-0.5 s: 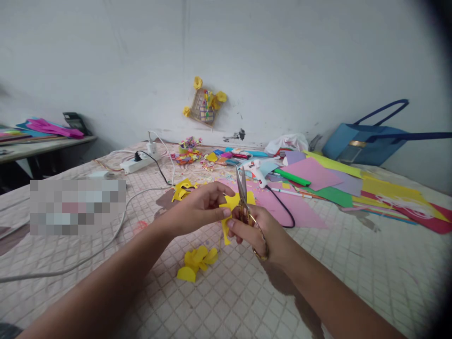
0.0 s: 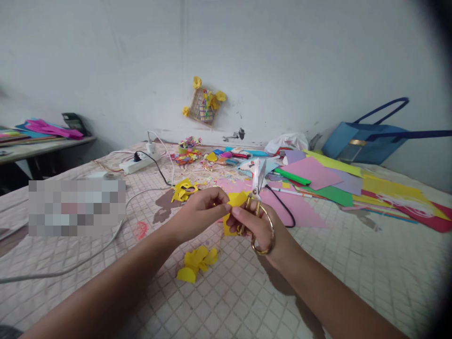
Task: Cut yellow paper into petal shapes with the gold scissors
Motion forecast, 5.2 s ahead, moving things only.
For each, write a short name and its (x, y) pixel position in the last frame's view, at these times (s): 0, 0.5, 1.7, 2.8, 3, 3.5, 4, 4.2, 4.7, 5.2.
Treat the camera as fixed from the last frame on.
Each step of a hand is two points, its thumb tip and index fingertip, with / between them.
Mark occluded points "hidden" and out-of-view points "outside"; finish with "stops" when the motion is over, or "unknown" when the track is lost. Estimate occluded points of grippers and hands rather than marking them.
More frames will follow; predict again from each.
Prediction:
gold-handled scissors: (256, 204) (266, 197) (239, 220) stops
left hand: (230, 207)/(226, 210) (224, 208)/(221, 214) (224, 196)/(219, 206) (225, 199)/(219, 206) (224, 200)/(220, 206) (226, 202)/(222, 209) (230, 204)/(224, 211) (233, 205)/(226, 212) (227, 199)/(224, 207) (229, 201)/(226, 210)
right hand: (232, 206)/(232, 215) (240, 203)/(243, 211) (223, 227)/(231, 235) (222, 226)/(235, 236) (223, 226)/(234, 236) (223, 225)/(234, 235) (223, 226)/(230, 234) (225, 225)/(234, 235) (223, 226)/(232, 236) (222, 227)/(230, 235)

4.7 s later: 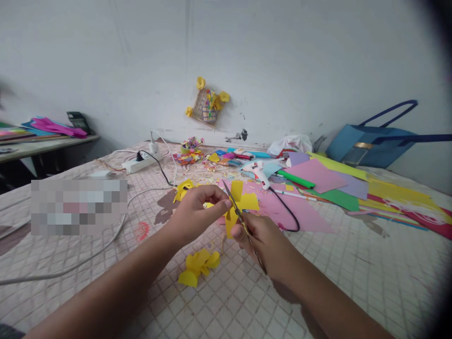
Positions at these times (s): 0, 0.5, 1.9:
gold-handled scissors: (244, 223) (243, 224) (240, 231)
left hand: (231, 201)/(228, 210) (234, 204)/(230, 213) (223, 204)/(231, 191)
right hand: (227, 230)/(236, 240) (226, 231)/(233, 238) (225, 238)/(230, 250)

